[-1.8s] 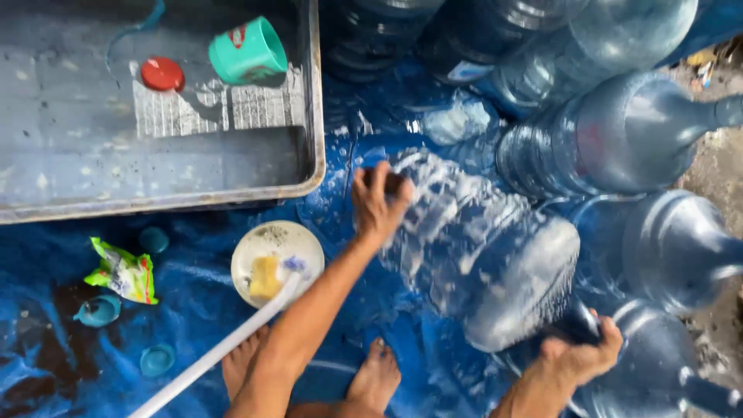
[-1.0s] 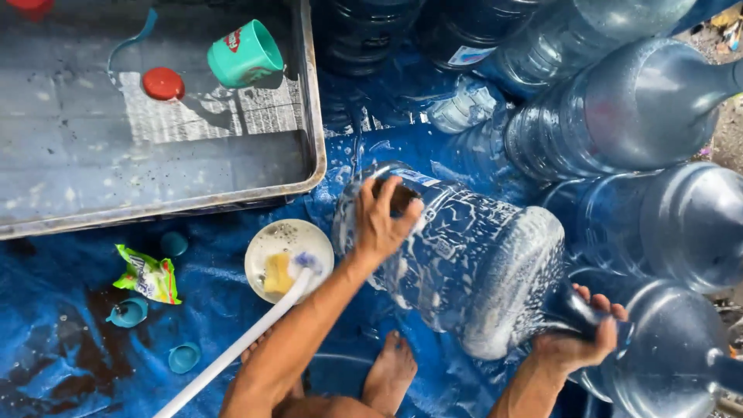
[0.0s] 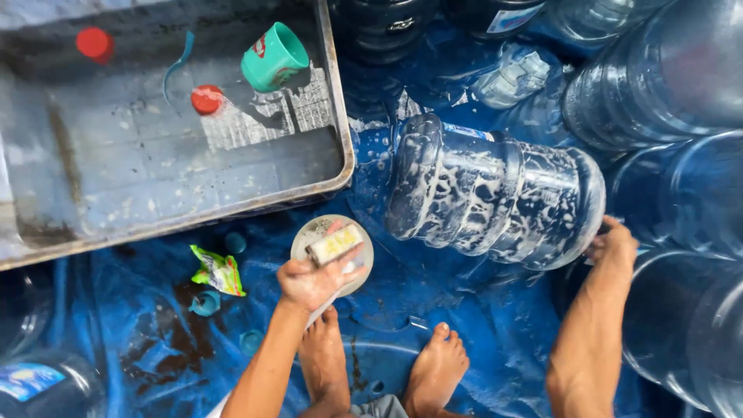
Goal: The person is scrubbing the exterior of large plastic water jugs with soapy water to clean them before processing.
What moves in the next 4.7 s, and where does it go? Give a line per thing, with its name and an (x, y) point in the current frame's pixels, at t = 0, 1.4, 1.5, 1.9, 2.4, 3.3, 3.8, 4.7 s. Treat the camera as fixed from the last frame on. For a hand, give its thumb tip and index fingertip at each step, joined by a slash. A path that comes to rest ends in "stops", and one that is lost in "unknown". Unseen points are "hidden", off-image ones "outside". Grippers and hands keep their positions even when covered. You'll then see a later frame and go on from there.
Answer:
large soapy blue water jug: (496, 195) (484, 226) (483, 224) (486, 228) (489, 227) (490, 223) (485, 225) (482, 205)
small hand scrub brush: (334, 244) (386, 254) (385, 254) (403, 170) (410, 183) (403, 174) (401, 213) (392, 204)
left hand: (300, 267)/(338, 220) (397, 266)/(390, 229) (400, 264)/(393, 231) (414, 183)/(406, 153) (421, 197)/(416, 161) (421, 204)/(423, 169) (412, 216)/(401, 177) (406, 207)/(392, 174)
right hand: (607, 209)/(614, 222) (442, 205)/(457, 184) (445, 213)/(464, 193) (444, 220)/(464, 200) (449, 220)/(467, 201) (444, 198)/(462, 187) (442, 215)/(459, 199) (443, 158)/(456, 156)

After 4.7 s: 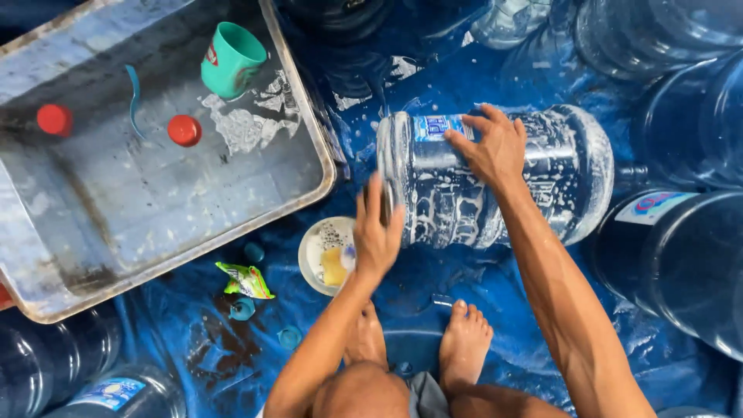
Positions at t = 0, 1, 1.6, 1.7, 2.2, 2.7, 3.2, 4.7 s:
large soapy blue water jug: (496, 178) (490, 189) (491, 201) (489, 205) (477, 209) (480, 220) (477, 219) (516, 183)
small hand scrub brush: (384, 202) (391, 233) (393, 197) (397, 159) hidden hidden hidden (388, 251)
left hand: (401, 203)/(380, 169) (410, 228)/(409, 200) (413, 210)/(408, 173) (416, 178)/(401, 134) (469, 198)/(465, 165) (486, 186)/(480, 156) (494, 220)/(502, 185) (405, 257)/(382, 224)
right hand: (444, 131)/(462, 121) (448, 139)/(459, 130) (472, 169)/(465, 158) (475, 173)/(467, 160) (519, 186)/(506, 154) (518, 217)/(530, 173) (519, 233)/(540, 185) (658, 168)/(652, 167)

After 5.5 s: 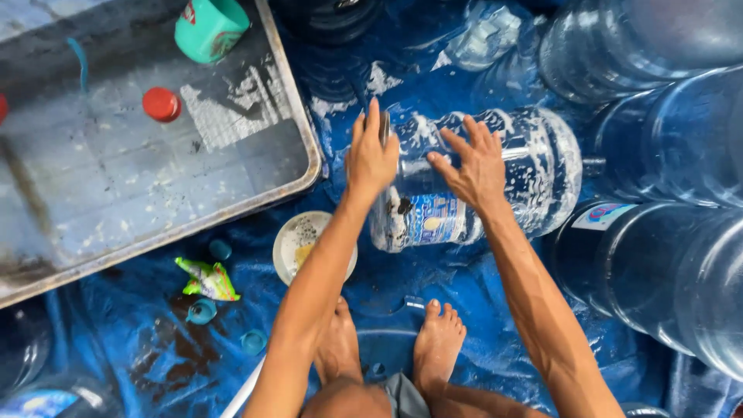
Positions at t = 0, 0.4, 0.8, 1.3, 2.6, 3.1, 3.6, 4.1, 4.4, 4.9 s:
large soapy blue water jug: (476, 178) (478, 175) (477, 169) (452, 180) (438, 169) (441, 180) (461, 167) (486, 176) (488, 192) (476, 162)
small hand scrub brush: (382, 128) (380, 149) (386, 140) (351, 162) (366, 183) (384, 223) (399, 218) (401, 212) (403, 209) (405, 203)
left hand: (394, 137)/(375, 101) (393, 161)/(381, 122) (409, 168)/(396, 125) (361, 164)/(338, 142) (370, 178)/(359, 160) (385, 222)/(379, 214) (404, 218)/(390, 194) (414, 165)/(408, 134) (436, 205)/(442, 172) (416, 218)/(420, 182)
right hand: (429, 152)/(443, 130) (432, 157)/(441, 141) (433, 158)/(443, 143) (432, 179)/(441, 156) (409, 160)/(409, 148) (417, 159)/(418, 148) (428, 155)/(419, 143) (452, 173)/(439, 154) (460, 186)/(453, 163) (437, 187)/(426, 170)

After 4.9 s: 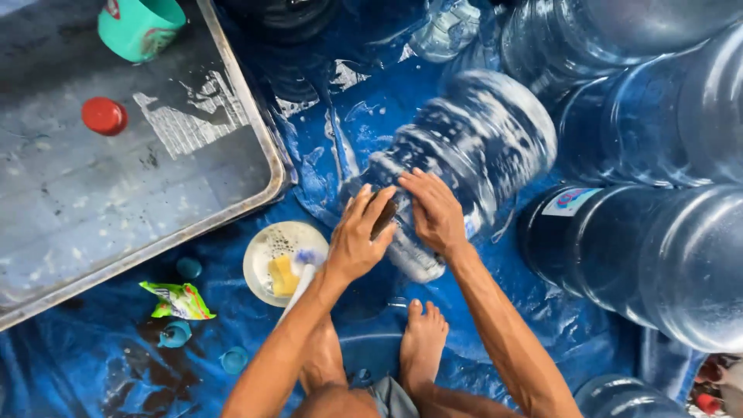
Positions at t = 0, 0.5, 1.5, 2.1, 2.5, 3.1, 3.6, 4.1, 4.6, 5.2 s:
large soapy blue water jug: (453, 168) (434, 147) (440, 160) (427, 191) (421, 201) (417, 199) (418, 195) (420, 197) (425, 198) (431, 199)
small hand scrub brush: (382, 215) (370, 216) (351, 218) (306, 230) (298, 244) (301, 245) (300, 241) (303, 242) (307, 244) (313, 246)
left hand: (394, 230)/(396, 192) (392, 231)/(388, 203) (361, 216)/(340, 192) (345, 233)/(291, 181) (337, 249)/(284, 202) (339, 248)/(289, 204) (338, 244)/(288, 201) (339, 249)/(290, 204) (348, 248)/(295, 202) (359, 257)/(302, 203)
right hand: (414, 196)/(401, 179) (449, 214)/(465, 182) (488, 231)/(490, 207) (495, 222)/(528, 183) (477, 236)/(519, 194) (495, 218)/(518, 177) (480, 237)/(517, 178) (484, 250)/(514, 184) (461, 250)/(525, 182) (457, 238)/(521, 193)

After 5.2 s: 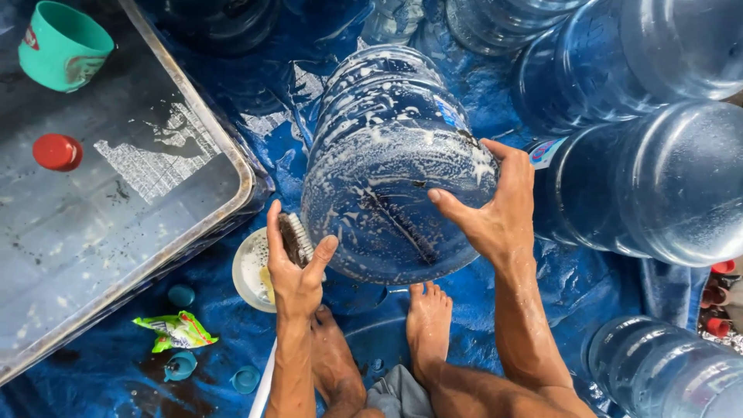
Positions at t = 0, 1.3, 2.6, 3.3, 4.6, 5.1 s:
large soapy blue water jug: (397, 168) (393, 92) (347, 147) (362, 126) (401, 106) (411, 101)
small hand scrub brush: (294, 238) hidden outside hidden hidden (266, 252)
left hand: (340, 238)/(276, 199) (470, 177)/(476, 95) outside (386, 166)/(357, 85) (371, 114)/(348, 43) (282, 253)/(262, 223)
right hand: (430, 200)/(482, 144) (516, 66)/outside (414, 131)/(455, 37) (453, 78)/(489, 18) (478, 63)/(525, 20) (531, 78)/(550, 7)

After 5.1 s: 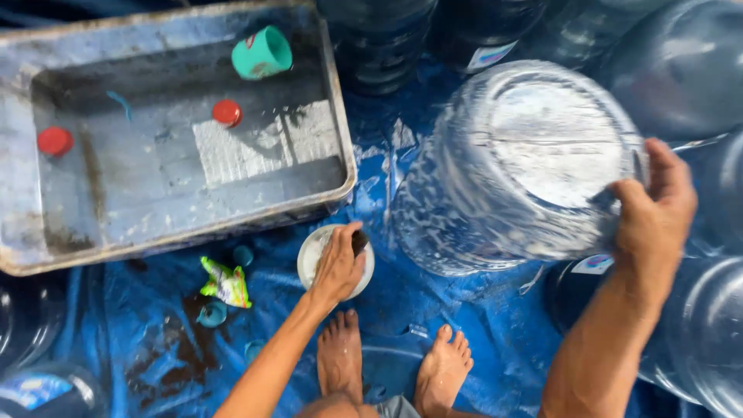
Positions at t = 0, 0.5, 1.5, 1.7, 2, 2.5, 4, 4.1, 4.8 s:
large soapy blue water jug: (517, 172) (506, 165) (504, 144) (508, 149) (512, 150) (510, 151) (505, 174) (508, 179) (560, 173)
small hand scrub brush: (359, 242) (326, 246) (326, 246) (326, 246) hidden hidden hidden hidden hidden
green plastic mug: (261, 53) (261, 53) (297, 104) (348, 40) outside outside (667, 35) (585, 10) (278, 146)
left hand: (363, 253)/(362, 222) (314, 149)/(309, 147) (300, 126)/(304, 118) (349, 82)/(354, 72) (501, 16)/outside (415, 50)/outside (618, 84)/outside (540, 54)/outside (277, 151)/(270, 140)
right hand: (620, 183)/(647, 140) (516, 165)/(542, 126) (526, 132)/(522, 100) (514, 104)/(531, 96) (518, 84)/(525, 64) (534, 123)/(526, 100) (551, 118)/(533, 108) (517, 156)/(520, 112) (594, 135)/(582, 102)

